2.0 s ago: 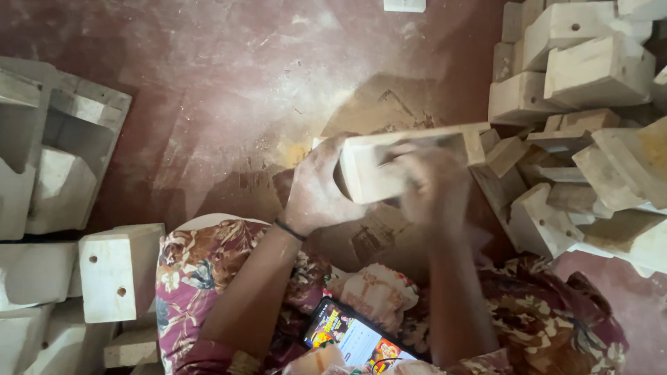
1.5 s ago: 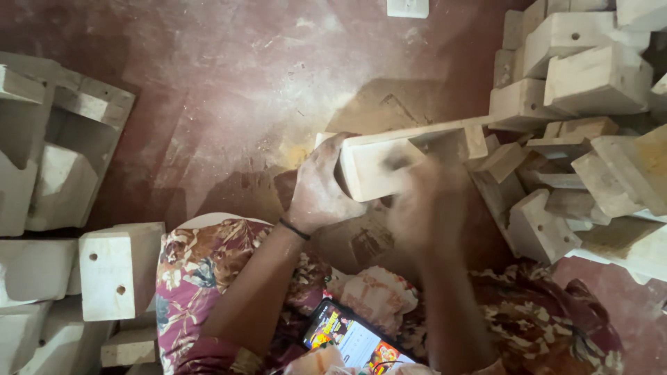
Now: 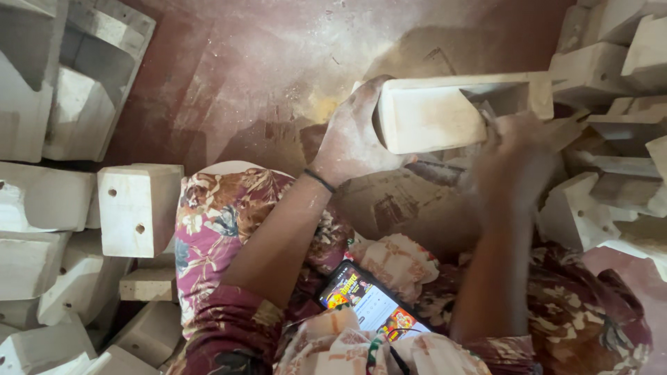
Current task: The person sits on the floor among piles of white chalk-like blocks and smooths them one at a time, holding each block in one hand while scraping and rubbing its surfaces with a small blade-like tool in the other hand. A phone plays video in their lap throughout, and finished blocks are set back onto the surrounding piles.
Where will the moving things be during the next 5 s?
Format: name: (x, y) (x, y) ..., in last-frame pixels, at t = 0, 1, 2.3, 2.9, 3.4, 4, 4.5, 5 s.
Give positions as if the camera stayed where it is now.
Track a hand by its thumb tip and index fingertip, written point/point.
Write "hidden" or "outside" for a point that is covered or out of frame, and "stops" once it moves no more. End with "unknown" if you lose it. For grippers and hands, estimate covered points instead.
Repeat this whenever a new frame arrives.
white block assembly with two holes and a flat base: (459, 112) (451, 118) (455, 132) (447, 130) (450, 124) (430, 101) (426, 89) (400, 108)
folded gray sandpaper: (488, 117) (469, 114) (384, 133) (463, 108) (371, 124) (553, 129) (441, 131) (486, 135)
left hand: (413, 153)/(390, 82) (411, 149)/(392, 89) (396, 166)/(390, 98) (402, 161)/(396, 101) (400, 151)/(392, 102) (390, 105)/(361, 80) (403, 149)/(371, 77) (360, 142)/(346, 76)
right hand: (492, 136)/(490, 142) (458, 139)/(466, 122) (416, 159)/(414, 135) (450, 128)/(444, 125) (405, 143)/(398, 120) (562, 145)/(557, 141) (444, 131)/(447, 127) (513, 121)/(513, 102)

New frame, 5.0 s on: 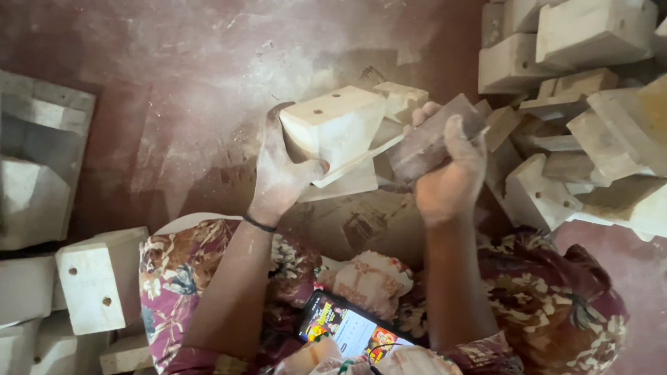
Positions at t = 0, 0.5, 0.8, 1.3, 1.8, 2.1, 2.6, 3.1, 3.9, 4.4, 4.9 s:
white block assembly with two holes and a flat base: (352, 127) (375, 121) (373, 121) (369, 124) (364, 128) (365, 128) (360, 132) (364, 126) stops
folded gray sandpaper: (436, 138) (378, 155) (375, 160) (354, 147) (372, 132) (339, 154) (390, 127) (362, 139) (338, 150) (373, 131) (403, 122)
left hand: (321, 167)/(294, 108) (369, 179)/(330, 120) (359, 170)/(321, 120) (354, 167)/(311, 121) (347, 176)/(304, 123) (348, 176)/(313, 127) (340, 182)/(302, 124) (351, 174)/(300, 113) (352, 171)/(314, 123) (348, 170)/(309, 118) (350, 174)/(315, 118)
right hand: (456, 121)/(453, 103) (366, 163)/(376, 158) (377, 148)/(380, 145) (373, 161)/(364, 157) (367, 153)/(362, 146) (352, 167)/(343, 158) (378, 131)/(377, 120) (367, 150)/(363, 142) (367, 152)/(359, 147) (375, 147)/(370, 137) (386, 135)/(382, 125)

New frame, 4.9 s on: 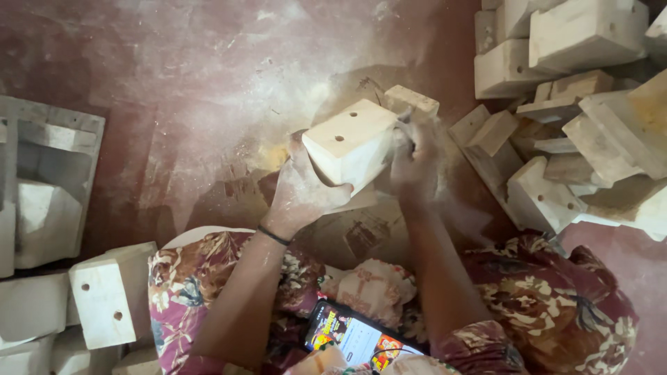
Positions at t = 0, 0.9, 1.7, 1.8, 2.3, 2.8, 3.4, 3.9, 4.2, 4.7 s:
folded gray sandpaper: (402, 129) (364, 146) (355, 156) (387, 146) (394, 136) (344, 159) (391, 122) (347, 150) (366, 142) (350, 146)
right hand: (385, 143)/(381, 133) (374, 150)/(367, 143) (376, 162)/(368, 159) (382, 149)/(381, 149) (384, 146)/(383, 141) (363, 163)/(356, 157) (388, 149)/(376, 137) (358, 153)/(351, 147) (374, 162)/(370, 141) (367, 153)/(363, 143)

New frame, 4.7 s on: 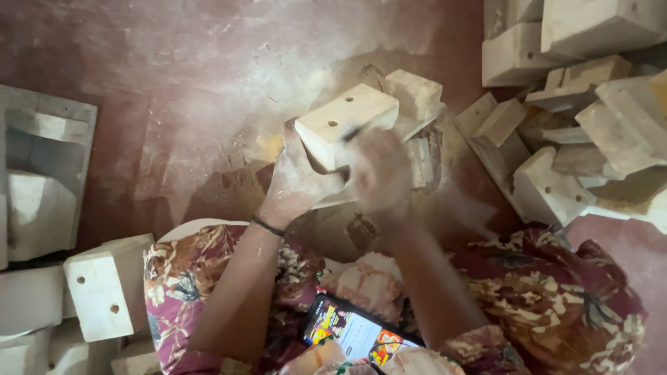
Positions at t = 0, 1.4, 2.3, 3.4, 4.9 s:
folded gray sandpaper: (351, 136) (361, 137) (344, 142) (352, 138) (351, 159)
left hand: (349, 166)/(306, 111) (349, 171)/(307, 118) (347, 170)/(311, 121) (353, 169)/(313, 122) (331, 132)/(311, 116)
right hand: (369, 143)/(365, 133) (371, 159)/(362, 143) (368, 156)/(357, 147) (380, 155)/(369, 144) (376, 173)/(359, 163)

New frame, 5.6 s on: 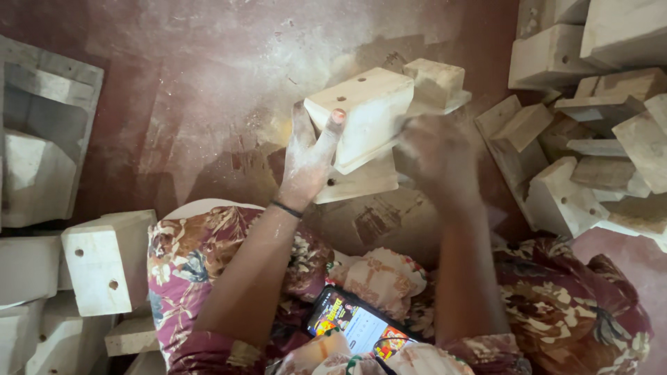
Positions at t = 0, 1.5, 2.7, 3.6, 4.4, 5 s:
white block assembly with two holes and a flat base: (379, 110) (379, 118) (380, 113) (381, 98) (380, 98) (385, 87)
folded gray sandpaper: (401, 127) (416, 123) (369, 178) (379, 134) (379, 155) (387, 154)
left hand: (340, 111)/(322, 99) (350, 129)/(324, 115) (348, 133)/(320, 101) (355, 132)/(329, 99) (353, 130)/(327, 96) (381, 148)/(346, 101)
right hand: (395, 144)/(383, 137) (403, 148)/(387, 141) (375, 185)/(365, 179) (390, 144)/(377, 140) (392, 153)/(380, 148) (370, 135)/(389, 137)

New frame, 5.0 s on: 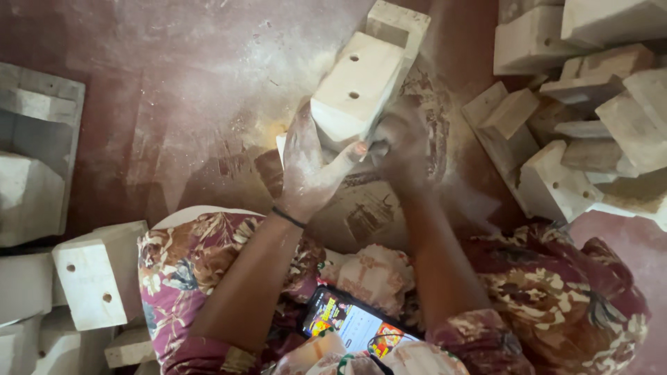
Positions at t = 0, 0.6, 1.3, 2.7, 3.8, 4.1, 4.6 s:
white block assembly with two holes and a flat base: (369, 81) (363, 78) (298, 61) (374, 101) (393, 106) (382, 137) (390, 119)
folded gray sandpaper: (377, 149) (384, 147) (431, 122) (397, 132) (485, 123) (445, 119) (421, 141)
left hand: (368, 143)/(330, 98) (357, 135)/(318, 99) (310, 103)/(247, 58) (357, 125)/(314, 82) (301, 109)/(328, 101) (326, 117)/(317, 116) (365, 158)/(331, 111)
right hand: (358, 131)/(377, 132) (377, 133)/(394, 130) (440, 118)/(444, 131) (373, 128)/(397, 132) (471, 129)/(487, 119) (434, 123)/(445, 115) (428, 102)/(430, 90)

